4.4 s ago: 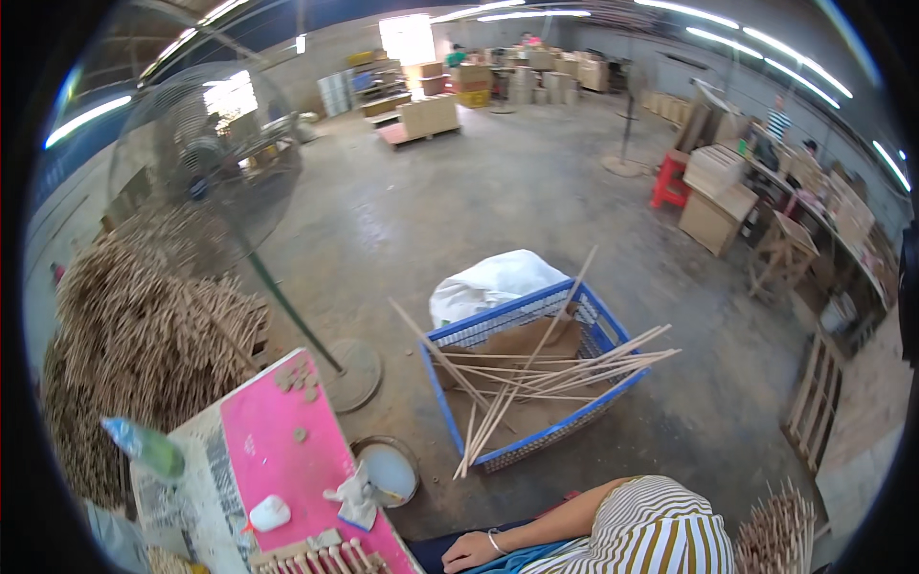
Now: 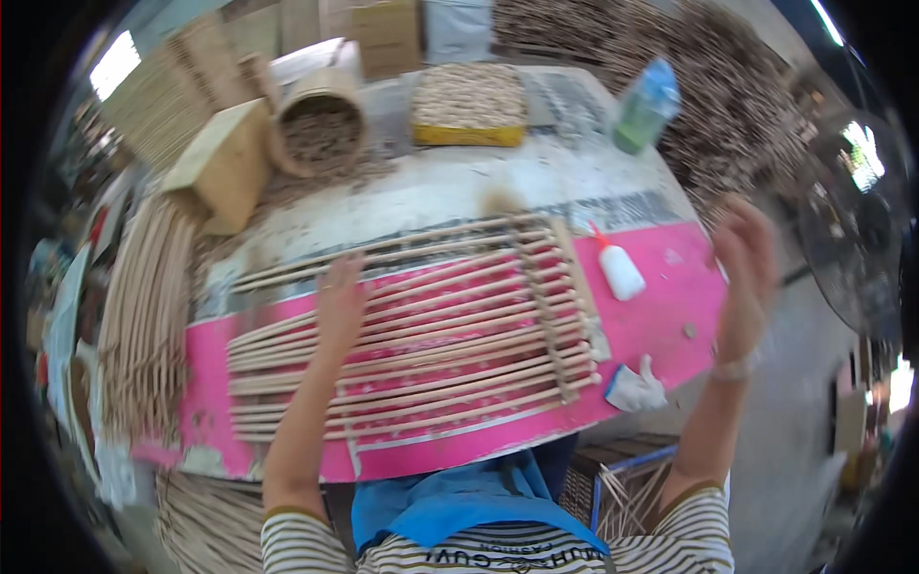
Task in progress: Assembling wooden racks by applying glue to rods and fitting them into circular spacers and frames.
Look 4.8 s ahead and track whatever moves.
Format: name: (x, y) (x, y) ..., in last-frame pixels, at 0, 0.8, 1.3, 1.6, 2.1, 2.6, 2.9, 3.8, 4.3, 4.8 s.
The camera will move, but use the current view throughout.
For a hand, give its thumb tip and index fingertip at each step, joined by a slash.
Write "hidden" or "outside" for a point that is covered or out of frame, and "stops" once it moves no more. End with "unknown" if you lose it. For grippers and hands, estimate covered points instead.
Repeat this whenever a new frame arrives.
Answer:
white glue bottle with red nozzle: (619, 270) (646, 256) (340, 243) (303, 271) (298, 273) (299, 274) (298, 274) (294, 293) (297, 300) (299, 302)
left hand: (369, 286)/(360, 255) (398, 270)/(382, 242) (407, 287)/(389, 262) (408, 286)/(387, 258) (411, 292)/(396, 262) (411, 287)/(396, 261) (412, 289)/(400, 264) stops
right hand: (731, 243)/(736, 217) (657, 269)/(663, 259) (362, 259)/(358, 223) (314, 280)/(302, 250) (311, 281)/(296, 254) (311, 281)/(294, 255) (311, 281)/(294, 257) (309, 297)/(292, 272) (312, 306)/(293, 282) (315, 309)/(294, 286)

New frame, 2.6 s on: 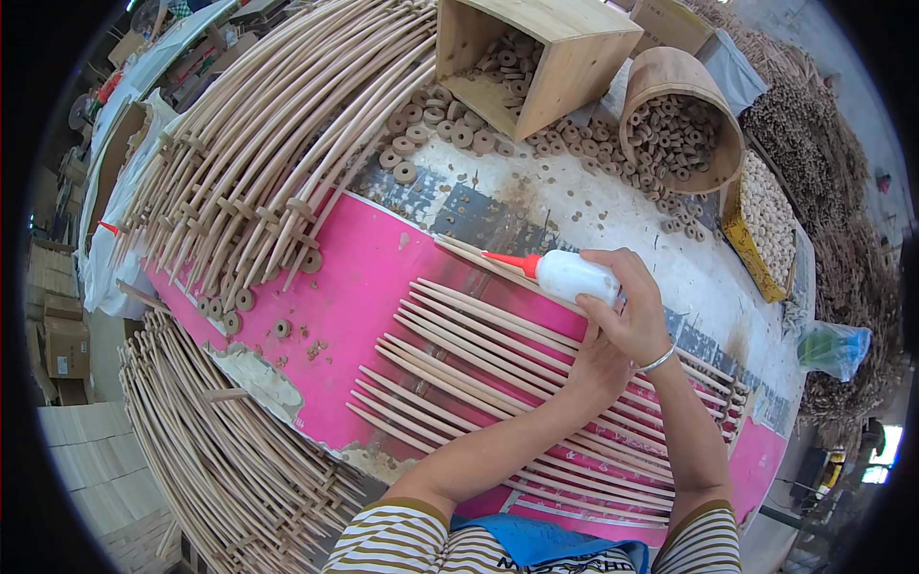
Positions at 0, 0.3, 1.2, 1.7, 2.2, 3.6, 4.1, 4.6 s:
white glue bottle with red nozzle: (573, 277) (573, 277) (561, 304) (558, 313) (559, 318) (538, 340) (531, 346) (523, 358)
right hand: (585, 301)/(590, 256) (585, 302)/(589, 259) (580, 326)/(584, 283) (574, 336)/(575, 295) (574, 342)/(574, 300) (552, 364)/(550, 319) (549, 369)/(542, 326) (541, 383)/(533, 338)

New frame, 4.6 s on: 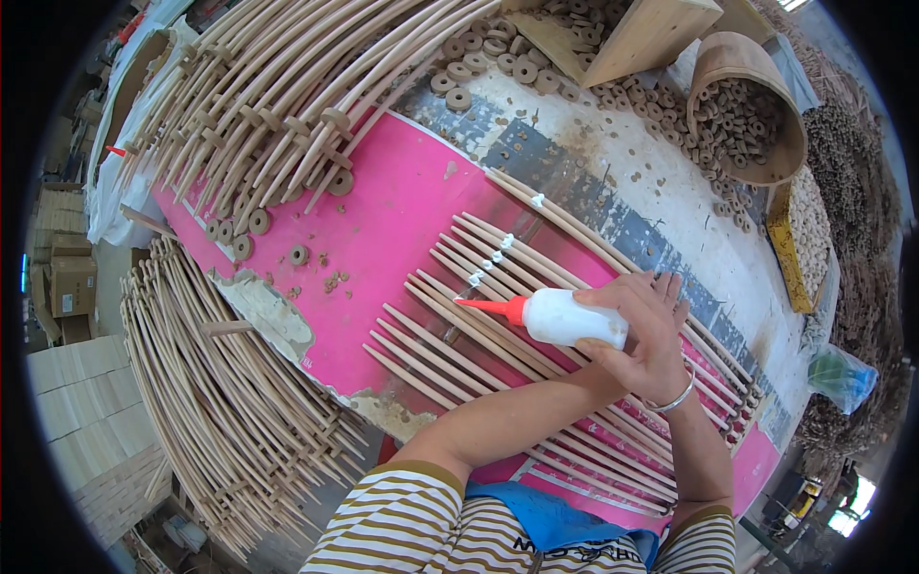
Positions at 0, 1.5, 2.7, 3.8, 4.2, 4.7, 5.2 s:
white glue bottle with red nozzle: (567, 319) (541, 346) (517, 358) (692, 342) (743, 457) stops
left hand: (652, 333)/(669, 295) (673, 335)/(680, 299) (676, 335)/(682, 297) (642, 327)/(665, 288) (639, 299)/(658, 269) (657, 334)/(672, 312) unknown
right hand: (582, 349)/(584, 298) (565, 372)/(555, 324) (541, 382)/(523, 337) (688, 382)/(709, 323) (736, 460)/(748, 462) (719, 477)/(721, 471) (607, 486)/(584, 481)

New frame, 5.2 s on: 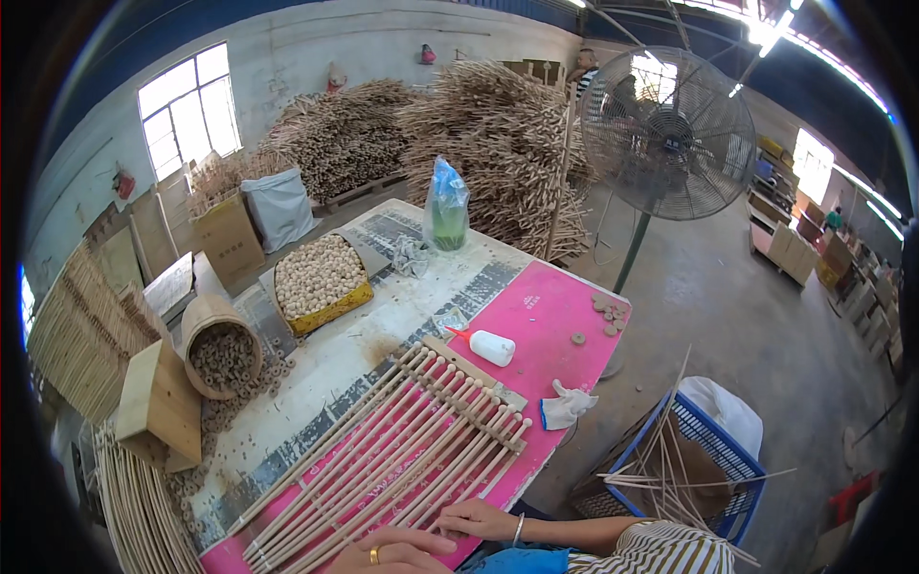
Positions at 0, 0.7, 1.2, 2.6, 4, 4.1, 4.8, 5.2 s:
curved wooden rod: (337, 423) (337, 423) (337, 423) (352, 470) (332, 460) (332, 458) (339, 450) (330, 453)
left hand: outside outside (252, 526)/(240, 514) (225, 542)/(216, 528) (230, 514)/(208, 520) (230, 513)/(209, 519) (226, 525)/(212, 518) (243, 525)/(231, 503)
right hand: (438, 520)/(444, 533) (440, 498)/(438, 509) (385, 452)/(377, 451) (361, 415)/(359, 412) (355, 413)/(352, 408) (354, 413)/(351, 407) (348, 423)/(347, 415) (354, 417)/(352, 410)

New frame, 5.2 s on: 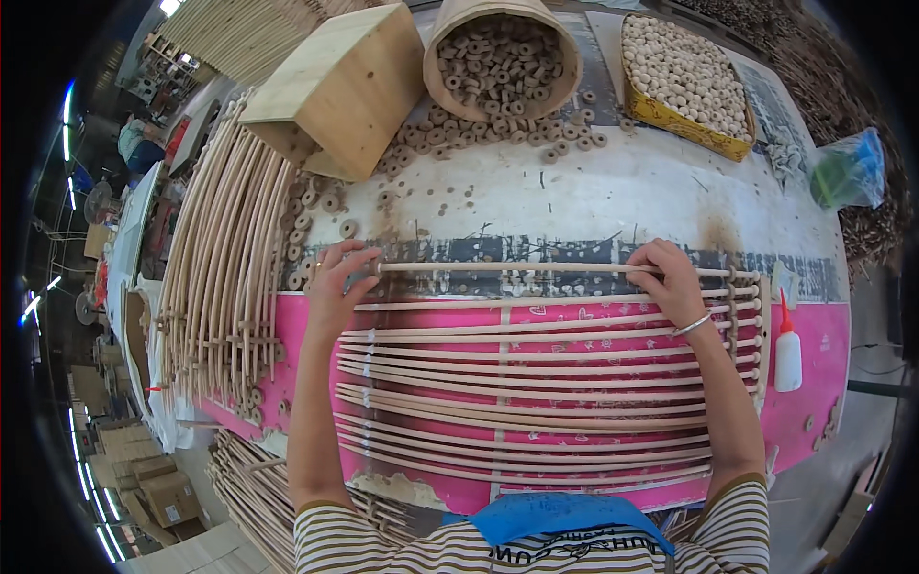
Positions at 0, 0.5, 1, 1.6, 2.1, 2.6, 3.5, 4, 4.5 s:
curved wooden rod: (553, 267) (555, 261) (557, 255) (558, 227) stops
curved wooden rod: (553, 300) (553, 300) (553, 300) (552, 300) (530, 285) (532, 282) (548, 273) (559, 269) (555, 262)
round wooden spacer ring: (376, 267) (382, 263) (387, 253) (386, 230) stops
round wooden spacer ring: hidden hidden hidden hidden (314, 284) (330, 285) (348, 277) (371, 267) (381, 261)
left hand: (372, 284)/(376, 251) (382, 276)/(382, 251) (383, 264)/(384, 238) (347, 242)/(351, 212) (314, 284)/(321, 274) (321, 284)/(333, 280) (340, 275)/(347, 269) (351, 279)/(345, 269) (387, 277)/(384, 247)
right hand: (633, 276)/(638, 267) (637, 268)/(642, 264) (641, 264)/(644, 257) (620, 296)/(620, 279) (619, 295)/(619, 283) (618, 292)/(618, 281) (590, 279)/(600, 270) (607, 273)/(613, 266) (614, 270)/(618, 262)

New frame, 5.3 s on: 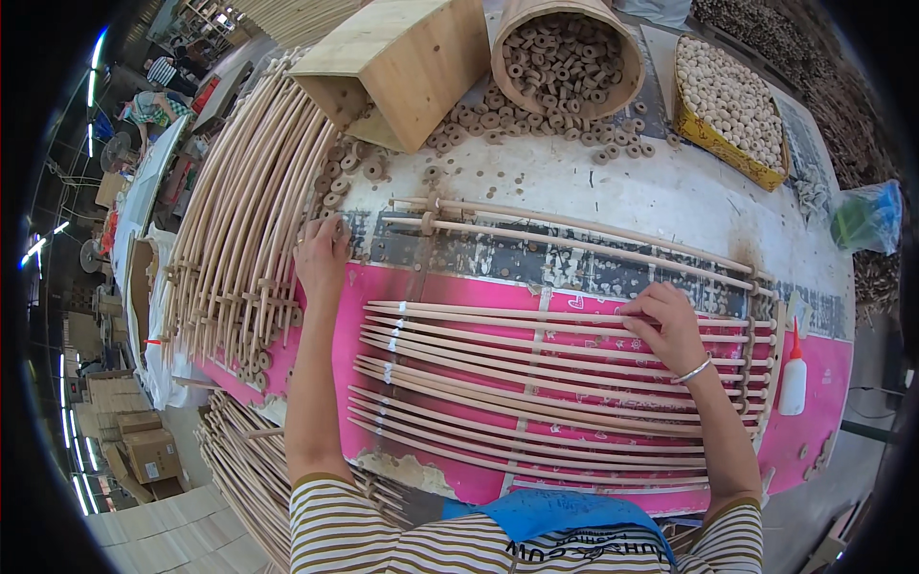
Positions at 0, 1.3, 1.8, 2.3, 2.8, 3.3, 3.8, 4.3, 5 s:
curved wooden rod: (572, 317) (569, 285) (587, 283) (586, 274) (580, 269) stops
curved wooden rod: (570, 330) (570, 330) (570, 330) (570, 330) (570, 330) (569, 327) (566, 309) (568, 300) (571, 295)
round wooden spacer ring: hidden (385, 262) (379, 257) (407, 245) (418, 246) stops
round wooden spacer ring: hidden hidden hidden hidden hidden hidden (343, 275) (358, 272) (385, 271)
left hand: (343, 241)/(337, 218) (377, 262)/(387, 256) (372, 256)/(382, 251) (394, 259)/(384, 246) (418, 263)/(416, 232) (343, 261)/(333, 241) (336, 276)/(342, 263) (345, 278)/(358, 266) (382, 274)/(388, 267)
right hand: (628, 324)/(630, 313) (635, 299)/(637, 291) (620, 289)/(626, 278) (632, 284)/(638, 282) (634, 284)/(638, 275) (621, 332)/(626, 321) (622, 325)/(626, 317) (623, 318)/(628, 308) (623, 312)/(627, 297)

